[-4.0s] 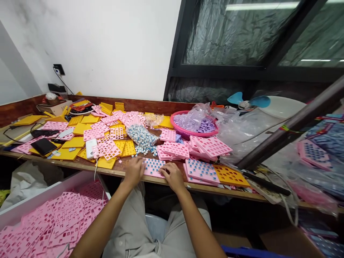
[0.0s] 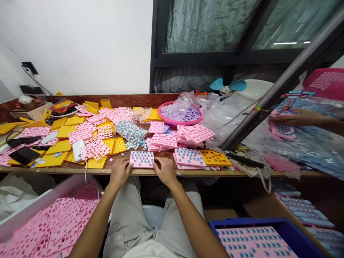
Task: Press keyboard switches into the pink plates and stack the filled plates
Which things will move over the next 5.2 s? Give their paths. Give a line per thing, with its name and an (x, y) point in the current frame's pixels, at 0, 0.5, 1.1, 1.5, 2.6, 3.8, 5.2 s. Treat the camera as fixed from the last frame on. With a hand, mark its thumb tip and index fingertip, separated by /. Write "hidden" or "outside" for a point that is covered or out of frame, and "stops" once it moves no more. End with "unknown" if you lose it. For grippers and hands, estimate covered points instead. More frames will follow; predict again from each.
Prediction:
pink plate filled with blue switches: (142, 160) (146, 155) (194, 156) stops
pink plate with square holes: (164, 140) (164, 140) (164, 140) (165, 146) (138, 166) (139, 163) (136, 171)
left hand: (132, 163)/(132, 160) (136, 162)/(133, 157) (179, 156)/(178, 153) (161, 150)/(163, 146) (123, 156)/(124, 156) (132, 156)/(132, 157) (133, 167)/(133, 160)
right hand: (154, 163)/(154, 159) (157, 162)/(162, 153) (202, 161)/(210, 157) (195, 169)/(205, 163) (140, 162)/(139, 157) (137, 156)/(135, 155) (135, 168)/(132, 161)

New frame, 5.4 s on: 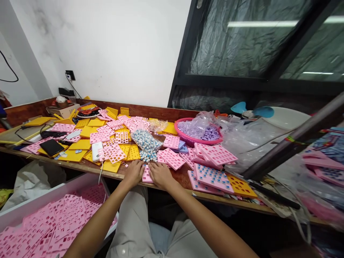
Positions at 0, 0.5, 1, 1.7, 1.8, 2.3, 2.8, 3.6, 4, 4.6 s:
right hand: (150, 171)/(148, 164) (148, 168)/(148, 166) (147, 161)/(147, 160) (154, 165)/(151, 163) (155, 165)/(151, 163) (155, 163)/(151, 162) (155, 163)/(152, 161) (155, 163)/(152, 162) (156, 169)/(152, 163) (155, 159)/(152, 156)

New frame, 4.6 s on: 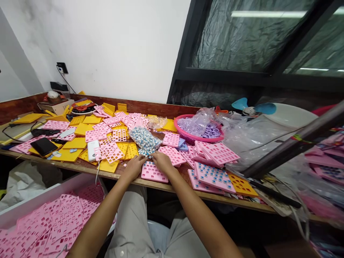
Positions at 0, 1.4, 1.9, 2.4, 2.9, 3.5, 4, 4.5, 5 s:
left hand: (143, 163)/(149, 159) (150, 165)/(151, 166) (150, 165)/(150, 166) (150, 173)/(152, 166) (138, 162)/(139, 162) (142, 164)/(143, 163) (146, 168)/(148, 168) (147, 169)/(147, 171) (145, 159)/(146, 159)
right hand: (153, 158)/(150, 156) (159, 164)/(156, 161) (157, 163)/(155, 163) (156, 165)/(155, 164) (156, 163)/(155, 161) (160, 158)/(157, 156) (162, 164)/(162, 166) stops

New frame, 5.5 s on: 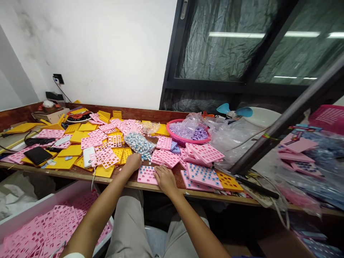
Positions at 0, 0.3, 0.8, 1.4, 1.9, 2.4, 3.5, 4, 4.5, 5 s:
left hand: (141, 160)/(140, 159) (145, 167)/(146, 165) (147, 168)/(149, 168) (148, 168)/(149, 170) (150, 175)/(150, 172) (137, 162)/(137, 161) (141, 169)/(144, 169) (146, 172)/(148, 171) (144, 172)/(148, 172) (145, 173)/(149, 174)
right hand: (155, 173)/(153, 169) (152, 161)/(152, 163) (149, 164)/(148, 164) (162, 167)/(162, 169) (161, 168)/(159, 169) (161, 168)/(159, 169) (161, 168)/(157, 168) (162, 168)/(158, 168) (160, 169)/(158, 171) (143, 157)/(144, 159)

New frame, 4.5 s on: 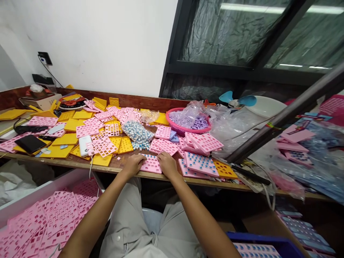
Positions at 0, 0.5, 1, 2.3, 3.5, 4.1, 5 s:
left hand: (143, 161)/(146, 161) (143, 162)/(147, 163) (144, 162)/(147, 163) (142, 162)/(144, 160) (135, 150)/(136, 151) (141, 165)/(144, 165) (144, 168)/(144, 167)
right hand: (159, 158)/(156, 160) (141, 146)/(143, 148) (137, 152)/(140, 152) (149, 158)/(148, 158) (141, 148)/(140, 150) (150, 162)/(147, 160) (147, 166)/(145, 164)

